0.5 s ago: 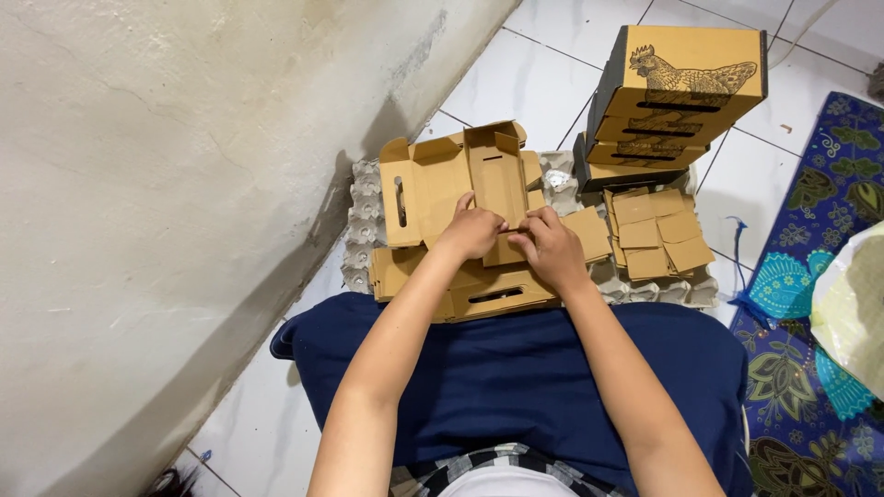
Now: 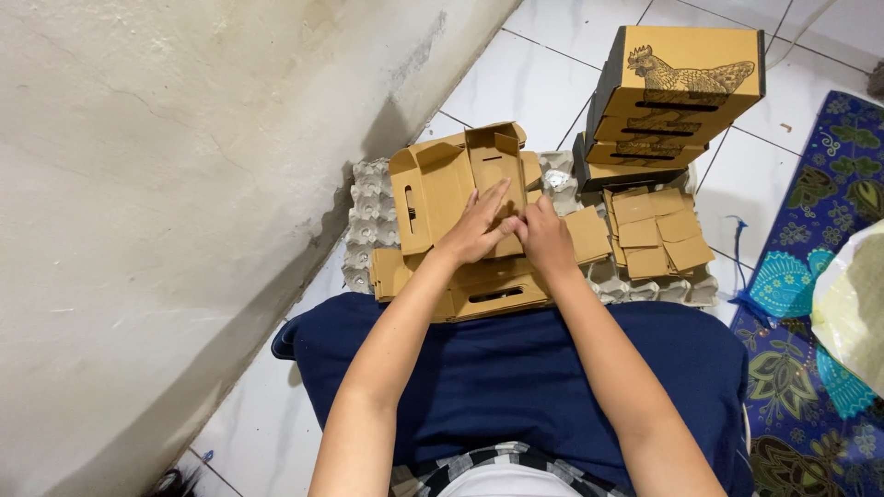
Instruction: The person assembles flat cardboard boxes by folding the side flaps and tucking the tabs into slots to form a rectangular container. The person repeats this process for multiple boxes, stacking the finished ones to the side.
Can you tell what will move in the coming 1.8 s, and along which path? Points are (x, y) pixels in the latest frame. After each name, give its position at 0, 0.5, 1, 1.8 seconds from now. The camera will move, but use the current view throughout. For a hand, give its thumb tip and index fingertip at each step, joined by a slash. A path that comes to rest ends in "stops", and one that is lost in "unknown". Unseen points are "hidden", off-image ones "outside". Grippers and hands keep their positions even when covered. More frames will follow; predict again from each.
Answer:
left hand: (522, 221)/(512, 180) (503, 262)/(509, 195) (505, 262)/(510, 195) (501, 270)/(502, 201)
right hand: (509, 220)/(525, 221) (503, 216)/(523, 220) (513, 206)/(538, 229) (514, 242)/(534, 231)

